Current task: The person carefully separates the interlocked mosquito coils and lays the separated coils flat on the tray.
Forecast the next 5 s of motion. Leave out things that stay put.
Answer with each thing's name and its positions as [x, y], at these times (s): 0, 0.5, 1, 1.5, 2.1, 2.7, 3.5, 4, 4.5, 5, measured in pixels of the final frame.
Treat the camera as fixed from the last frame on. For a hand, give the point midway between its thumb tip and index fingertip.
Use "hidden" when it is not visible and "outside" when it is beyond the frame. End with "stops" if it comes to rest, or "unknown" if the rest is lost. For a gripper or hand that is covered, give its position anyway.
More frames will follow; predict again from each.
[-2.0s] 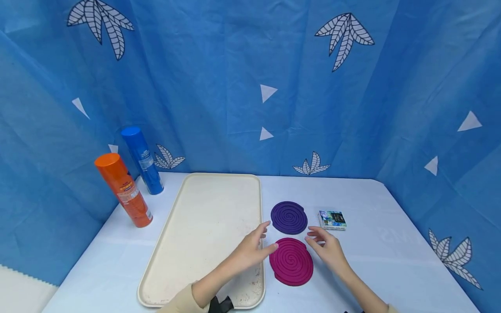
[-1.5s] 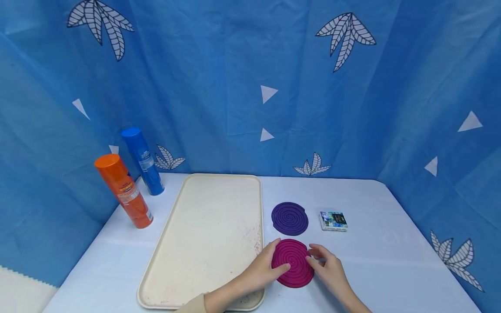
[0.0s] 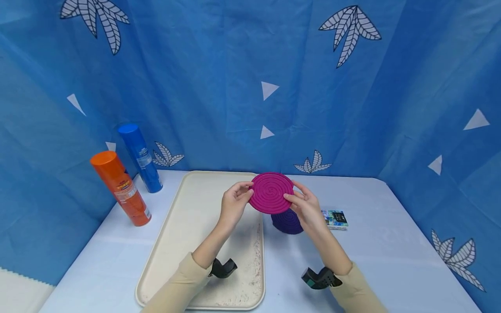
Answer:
magenta spiral mosquito coil: [271, 193] [268, 192] [265, 187] [264, 188] [262, 190] [266, 196] [264, 199] [263, 195] stops
left hand: [253, 190] [261, 196] [261, 193] [260, 193] [262, 197] [262, 196] [262, 194] [262, 199] [258, 197] [257, 191]
right hand: [290, 189] [280, 189] [275, 189] [273, 189] stops

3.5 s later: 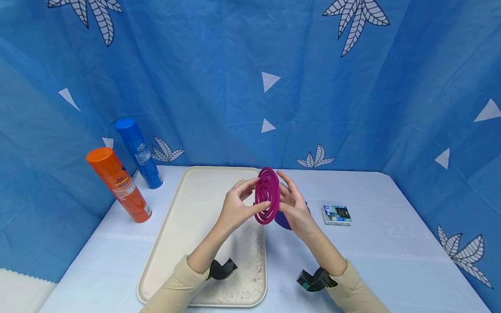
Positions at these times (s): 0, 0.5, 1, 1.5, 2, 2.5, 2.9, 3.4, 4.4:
magenta spiral mosquito coil: [269, 194] [268, 190] [267, 189] [266, 188] [265, 189] [268, 185] [270, 183] [272, 184] [274, 186]
left hand: [265, 191] [264, 195] [261, 193] [259, 188] [259, 185] [254, 181] [251, 183] [251, 185] [251, 188]
right hand: [275, 186] [275, 187] [278, 187] [275, 188] [271, 187] [282, 185] [288, 183] [292, 183] [295, 182]

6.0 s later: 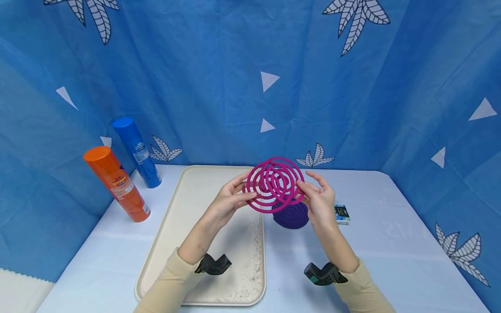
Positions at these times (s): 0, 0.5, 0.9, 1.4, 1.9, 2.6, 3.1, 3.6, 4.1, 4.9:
magenta spiral mosquito coil: [268, 189] [261, 188] [260, 189] [260, 194] [258, 181] [255, 179] [252, 182] [249, 177] [242, 173] [226, 168]
left hand: [253, 183] [248, 182] [249, 183] [249, 186] [239, 174] [236, 174] [235, 175] [235, 177] [227, 173] [210, 166]

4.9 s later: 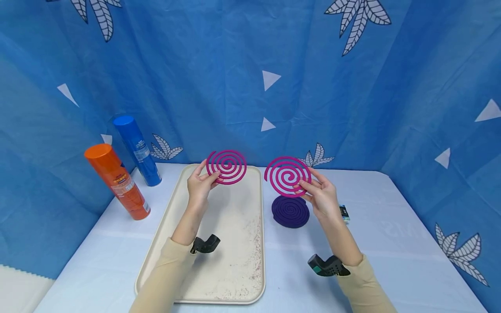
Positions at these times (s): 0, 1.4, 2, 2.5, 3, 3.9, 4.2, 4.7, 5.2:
magenta spiral mosquito coil: [227, 167] [203, 184] stops
magenta spiral mosquito coil: [288, 177] [273, 186] [247, 183] [240, 184] stops
left hand: [210, 165] [188, 182] [190, 177] [193, 174] [194, 175] [250, 191] [275, 205] stops
right hand: [306, 174] [290, 181] [260, 178] [251, 180] [252, 176] [288, 190] [300, 196] [303, 203] [302, 203]

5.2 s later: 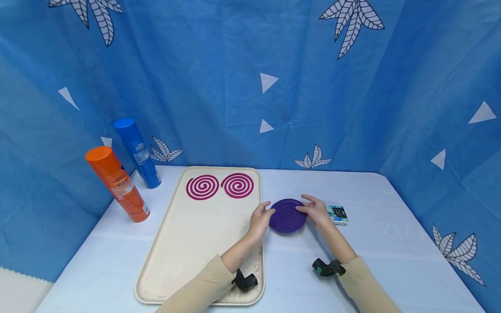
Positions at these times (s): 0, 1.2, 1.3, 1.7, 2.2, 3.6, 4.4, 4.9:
purple spiral mosquito coil: [287, 216] [266, 189] [268, 190] [273, 189] [270, 178] [265, 188] [261, 188] [256, 184]
purple spiral mosquito coil: [287, 216] [266, 189] [268, 190] [273, 189] [271, 178] [270, 188] [273, 194] [287, 186]
left hand: [272, 207] [247, 180] [249, 183] [265, 194] [267, 189] [267, 197] [263, 188] [253, 185]
right hand: [299, 204] [284, 185] [283, 187] [285, 184] [275, 185] [275, 187] [273, 188] [293, 180]

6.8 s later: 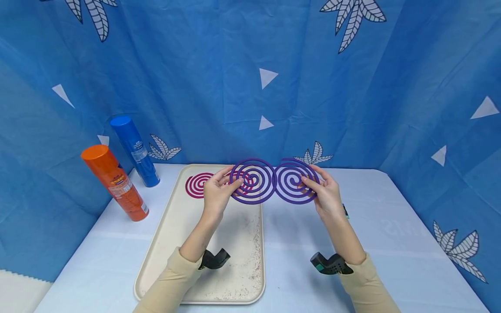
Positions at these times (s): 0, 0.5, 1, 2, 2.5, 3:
purple spiral mosquito coil: [253, 181] [253, 181] [250, 178] [219, 196] [202, 215] [195, 218]
purple spiral mosquito coil: [297, 181] [299, 181] [301, 178] [295, 181] [291, 184] [280, 191]
left hand: [237, 173] [236, 172] [232, 169] [204, 188] [190, 207] [180, 213]
right hand: [309, 171] [311, 169] [313, 168] [307, 171] [303, 174] [290, 182]

